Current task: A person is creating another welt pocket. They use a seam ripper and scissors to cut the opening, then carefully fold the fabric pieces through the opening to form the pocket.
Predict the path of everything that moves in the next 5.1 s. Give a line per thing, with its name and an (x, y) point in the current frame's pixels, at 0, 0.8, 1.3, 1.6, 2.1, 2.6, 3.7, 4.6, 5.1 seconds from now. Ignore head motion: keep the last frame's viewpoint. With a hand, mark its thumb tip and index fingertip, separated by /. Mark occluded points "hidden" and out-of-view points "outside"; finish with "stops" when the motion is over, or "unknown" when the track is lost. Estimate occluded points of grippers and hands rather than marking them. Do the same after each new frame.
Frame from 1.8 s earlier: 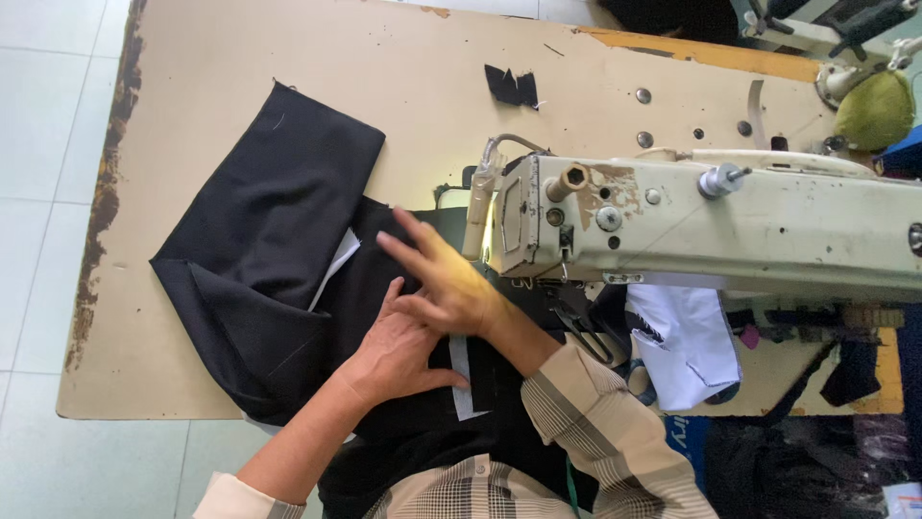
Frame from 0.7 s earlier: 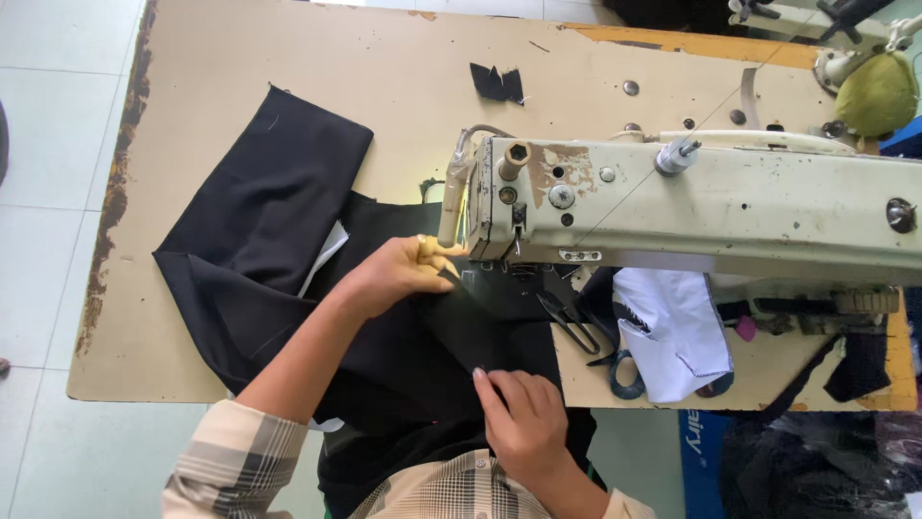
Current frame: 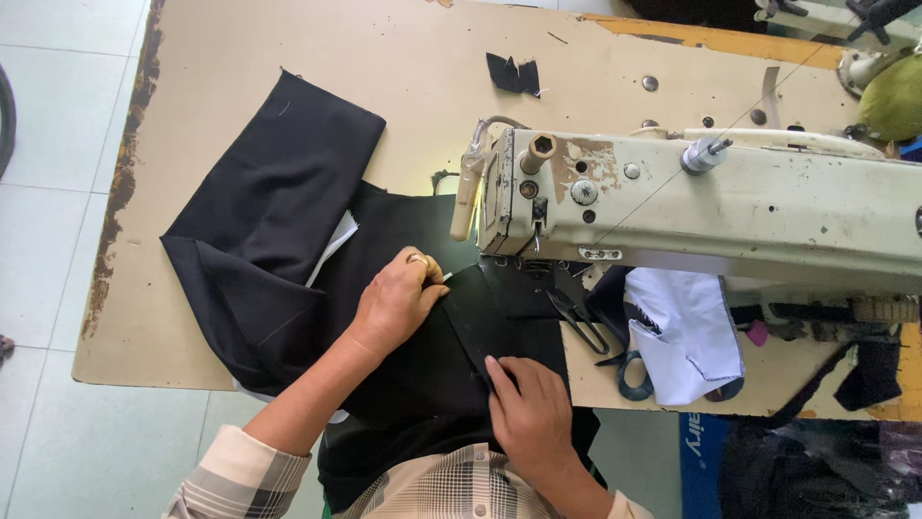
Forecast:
black welt strip with white interfacing: (483, 332) (492, 321) (498, 332) (508, 343) stops
left hand: (444, 297)/(432, 295) (464, 260)/(451, 263) (472, 351)/(479, 302) (490, 373)/(487, 316) stops
right hand: (498, 391)/(491, 366) (487, 380)/(475, 375) (493, 390)/(484, 383) (515, 309)/(515, 299) (536, 272)/(548, 266) (505, 273)/(521, 269) (506, 273)/(518, 252) (486, 274)/(512, 248) (505, 314)/(498, 311)

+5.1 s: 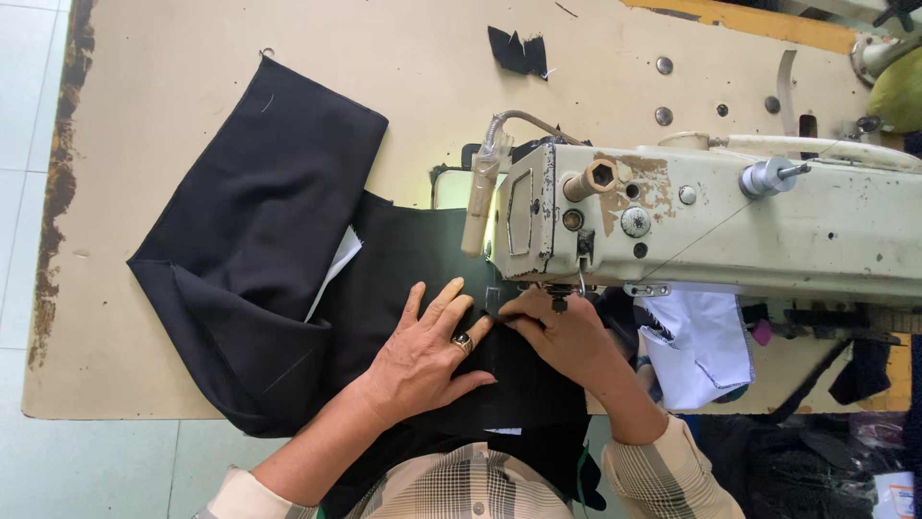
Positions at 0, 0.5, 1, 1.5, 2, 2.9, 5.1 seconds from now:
black trouser panel with white pocket lining: (320, 274) (320, 276) (319, 277) (322, 276) (321, 278) (320, 278) (324, 244)
black welt strip with white interfacing: (513, 358) (510, 355) (507, 356) (508, 356) (508, 357) (503, 356) (510, 312)
left hand: (495, 384)/(489, 327) (494, 387)/(492, 325) (496, 385)/(489, 330) (494, 384)/(489, 324) (493, 383)/(488, 323) (494, 389)/(488, 312) (495, 351)/(494, 272)
right hand: (511, 324)/(503, 320) (494, 287)/(496, 271) (486, 292)/(508, 264) (493, 298)/(513, 288) (504, 297)/(496, 296) (497, 288)/(499, 279) unknown

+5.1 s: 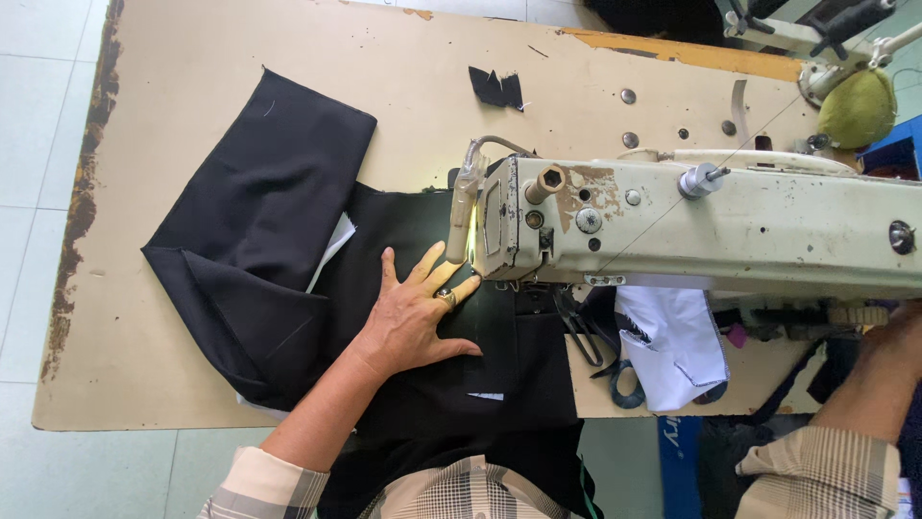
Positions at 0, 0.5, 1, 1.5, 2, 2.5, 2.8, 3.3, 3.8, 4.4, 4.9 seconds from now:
black welt strip with white interfacing: (494, 323) (496, 324) (492, 322) (489, 320) (489, 321) (491, 321) (492, 318) (493, 321) (497, 299) (489, 315) (492, 314)
left hand: (481, 360)/(478, 286) (479, 361)/(481, 291) (478, 359)/(480, 292) (478, 353)/(477, 290) (477, 355)/(478, 291) (478, 356)/(477, 291) (477, 357)/(478, 289) (474, 394)/(467, 394) (445, 328)/(446, 322) (459, 332)/(457, 330) (463, 361)/(472, 329)

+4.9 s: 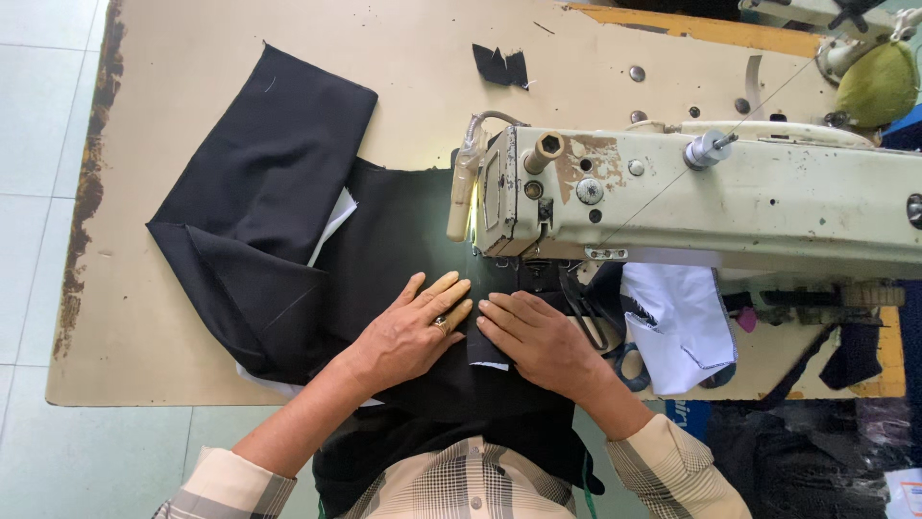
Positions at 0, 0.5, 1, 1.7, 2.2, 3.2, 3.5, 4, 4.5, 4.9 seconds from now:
black trouser panel with white pocket lining: (323, 236) (321, 231) (321, 225) (320, 192) (327, 178) (326, 179) (326, 177) (326, 178) (328, 177) (328, 167)
black welt strip with white interfacing: (494, 294) (494, 300) (491, 293) (489, 271) (487, 271) (481, 274) (481, 272) (478, 271) (482, 277) (481, 278)
left hand: (464, 341)/(474, 309) (467, 355)/(475, 325) (463, 347)/(472, 319) (463, 310)/(467, 283) (461, 303)/(469, 273) (464, 324)/(463, 308) (462, 326)/(465, 306) (460, 327)/(466, 298) (461, 333)/(474, 309) (459, 328)/(470, 312)
right hand: (505, 344)/(477, 324) (504, 353)/(480, 324) (517, 354)/(484, 320) (505, 330)/(478, 283) (507, 313)/(474, 273) (491, 314)/(475, 303) (492, 313)/(476, 304) (496, 308)/(481, 304) (487, 322)/(474, 305) (488, 323)/(477, 300)

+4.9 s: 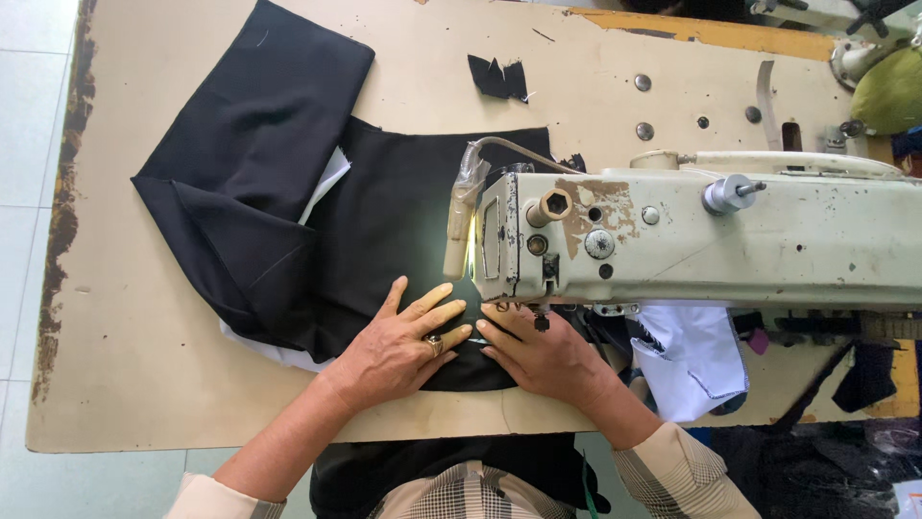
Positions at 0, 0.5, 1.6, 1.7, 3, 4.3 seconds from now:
black trouser panel with white pocket lining: (314, 193) (313, 169) (314, 157) (314, 157) (309, 157) (310, 166)
black welt strip with white interfacing: (478, 306) (478, 297) (480, 290) (480, 291) (477, 292) (490, 283)
left hand: (456, 359)/(468, 341) (455, 329)/(469, 312) (465, 326)/(478, 302) (465, 325)/(479, 300) (463, 331)/(471, 310) (470, 330)/(481, 289)
right hand: (487, 355)/(474, 330) (485, 328)/(489, 313) (487, 318)/(489, 302) (498, 321)/(500, 308) (783, 325)/(797, 375) unknown

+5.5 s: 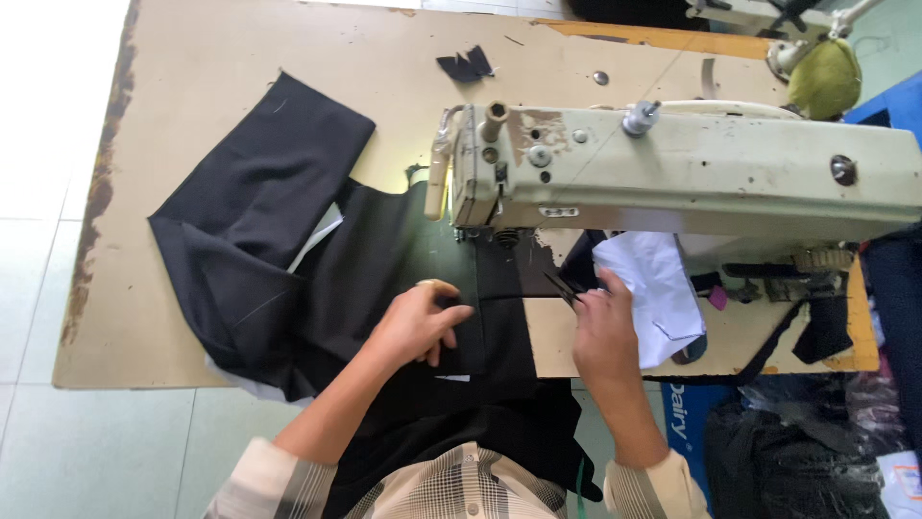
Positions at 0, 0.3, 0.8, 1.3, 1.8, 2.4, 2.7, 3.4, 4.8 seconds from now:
black trouser panel with white pocket lining: (317, 252) (313, 252) (310, 254) (312, 258) (314, 280) (314, 282) (315, 283) (315, 255) (313, 240)
black welt strip with white interfacing: (455, 306) (456, 300) (455, 304) (453, 317) (452, 336) (453, 341) (454, 339) hidden hidden
black thread snips: (566, 293) (502, 350) (469, 348) (461, 358) (465, 346) (452, 289) (487, 285) hidden (464, 304)
left hand: (471, 322)/(461, 304) (446, 342)/(446, 336) (445, 343)/(441, 343) (441, 339)/(444, 302) (455, 270)/(438, 276) (426, 288)/(422, 288) (413, 284)/(409, 285) (278, 227)/(298, 216) (442, 292)/(440, 298)
right hand: (579, 307)/(587, 291) (514, 362)/(505, 339) (454, 359)/(463, 344) (451, 368)/(453, 341) (459, 357)/(462, 338) (441, 298)/(453, 285) (467, 290)/(485, 278) (515, 385)/(497, 376) (457, 317)/(469, 299)

